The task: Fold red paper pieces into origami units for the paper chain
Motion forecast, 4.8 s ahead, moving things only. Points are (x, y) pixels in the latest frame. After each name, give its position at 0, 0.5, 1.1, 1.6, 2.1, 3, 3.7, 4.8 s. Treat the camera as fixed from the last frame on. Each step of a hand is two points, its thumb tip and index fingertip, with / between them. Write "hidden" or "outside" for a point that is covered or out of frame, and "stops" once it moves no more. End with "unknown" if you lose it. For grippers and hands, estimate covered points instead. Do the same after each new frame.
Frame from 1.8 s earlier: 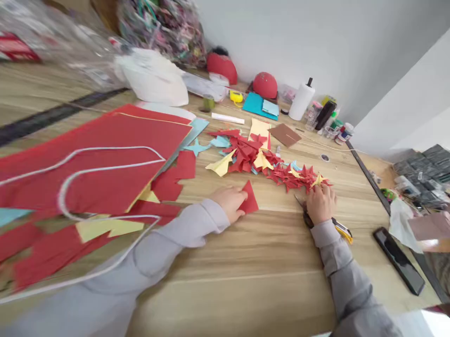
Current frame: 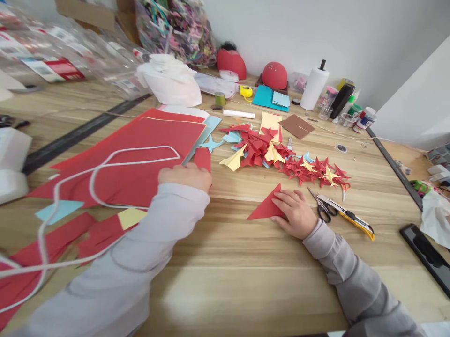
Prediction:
small red origami paper: (269, 206) (278, 190) (284, 187) (281, 196) (282, 201) (283, 199) (286, 200) (274, 198)
left hand: (198, 180)/(197, 180) (274, 198)/(276, 200) (286, 208)/(284, 201) (278, 195)/(272, 194) (279, 197)/(271, 179) (277, 192)/(269, 176) (270, 197)/(286, 195) (264, 210)/(268, 215)
right hand: (273, 218)/(271, 202) (290, 197)/(285, 192) (285, 201)/(287, 183) (279, 208)/(282, 184) (278, 212)/(277, 188) (291, 194)/(290, 184) (295, 187)/(291, 184) (287, 210)/(280, 205)

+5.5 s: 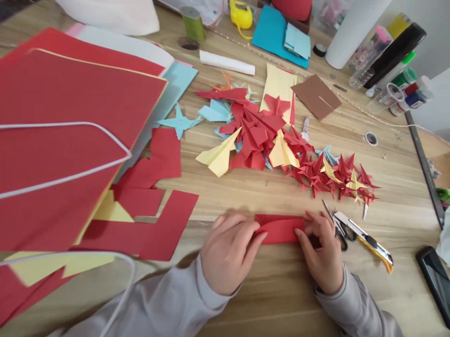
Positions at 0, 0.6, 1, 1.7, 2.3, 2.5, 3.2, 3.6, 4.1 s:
left hand: (260, 231)/(260, 232) (284, 275)/(286, 239) (281, 274)/(281, 236) (281, 274)/(282, 237) stops
right hand: (300, 232)/(305, 213) (302, 228)/(306, 212) (301, 230)/(309, 212) (299, 230)/(307, 218) (300, 230)/(310, 220) (301, 230)/(301, 222) stops

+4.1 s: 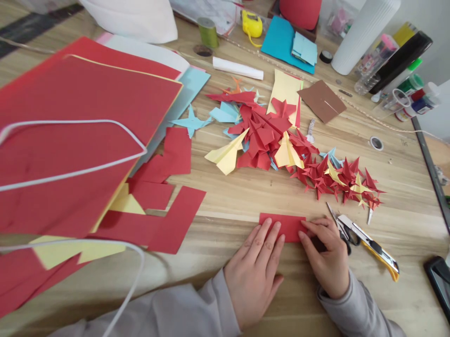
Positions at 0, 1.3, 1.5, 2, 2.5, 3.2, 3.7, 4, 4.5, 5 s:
small red origami paper: (283, 227) (282, 227) (282, 227) (283, 226) (282, 228) (286, 228) (286, 229) (287, 223) (291, 221) (295, 212)
left hand: (286, 276)/(284, 237) (284, 277)/(284, 236) (285, 276)/(284, 237) (286, 273)/(284, 234) (275, 267)/(263, 238) (287, 263)/(283, 244) (281, 245)/(278, 237) (284, 240)/(278, 231) (289, 234)/(281, 229) (260, 210)/(261, 203)
right hand: (304, 234)/(301, 223) (303, 236)/(299, 226) (297, 240)/(295, 228) (284, 255)/(286, 231) (284, 252)/(287, 230) (290, 252)/(286, 239) (297, 248)/(294, 235) (293, 238)/(285, 231) (295, 233)/(287, 226) (309, 226)/(300, 221)

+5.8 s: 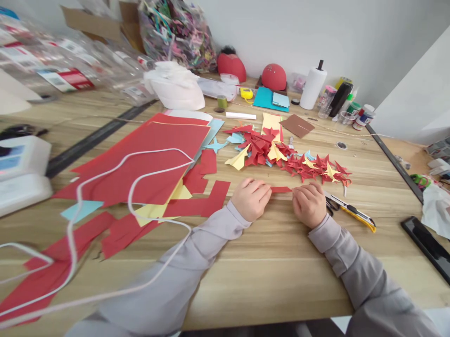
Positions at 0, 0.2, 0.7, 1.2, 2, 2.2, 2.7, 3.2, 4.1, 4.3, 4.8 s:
left hand: (267, 193)/(272, 193) (263, 192)/(269, 191) (280, 200)/(283, 197) (258, 182)/(263, 180) (273, 183)/(269, 176) (271, 182)/(268, 173) (277, 195)/(280, 196) (272, 193)/(276, 193) (274, 194)/(281, 193) (270, 190)/(275, 190) (268, 190)/(278, 185)
right hand: (296, 194)/(293, 195) (300, 191)/(296, 186) (289, 199)/(283, 197) (295, 191)/(292, 191) (293, 188)/(289, 193) (294, 190)/(288, 190) (287, 199)/(282, 196) (292, 197)/(286, 195) (291, 198)/(288, 196) (298, 193)/(295, 192) (294, 198)/(288, 191)

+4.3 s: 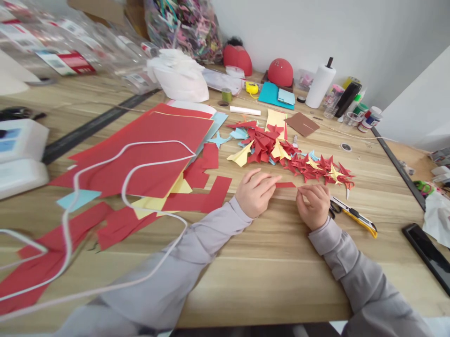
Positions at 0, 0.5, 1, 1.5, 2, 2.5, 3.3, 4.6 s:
small red origami paper: (283, 185) (282, 186) (282, 184) (285, 194) (287, 185) (285, 184) (283, 186) (279, 201)
left hand: (273, 189)/(278, 189) (271, 189)/(281, 184) (276, 187)/(280, 183) (283, 190)/(281, 186) (281, 193)/(285, 187) (282, 196)/(281, 190) (282, 187)/(277, 193) (285, 194)/(283, 197)
right hand: (300, 193)/(297, 192) (297, 198)/(291, 191) (294, 195)/(294, 180) (288, 193)/(285, 189) (287, 188)/(286, 184) (288, 189)/(287, 187) (286, 190)/(284, 192) (287, 191)/(286, 187)

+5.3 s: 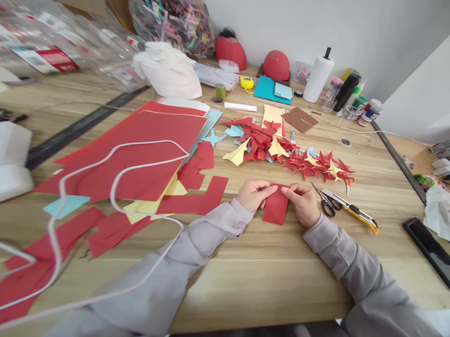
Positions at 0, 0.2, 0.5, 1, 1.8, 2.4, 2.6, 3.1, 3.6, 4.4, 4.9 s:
small red origami paper: (276, 203) (276, 201) (276, 200) (276, 202) (273, 200) (268, 183) (269, 182) (268, 186) (268, 187) (272, 191) (277, 211)
left hand: (281, 187)/(271, 198) (279, 185)/(268, 197) (278, 183)/(270, 194) (279, 184)/(272, 194) (278, 189)/(273, 182) (264, 171)/(257, 169) (264, 173)/(255, 170) (271, 179)/(260, 168) (274, 184)/(265, 175) (266, 174)/(268, 181) (280, 193)/(277, 202)
right hand: (283, 190)/(287, 195) (285, 191)/(285, 178) (285, 190)/(285, 180) (285, 190)/(285, 180) (287, 189)/(283, 184) (278, 198)/(277, 195) (282, 191)/(282, 193) stops

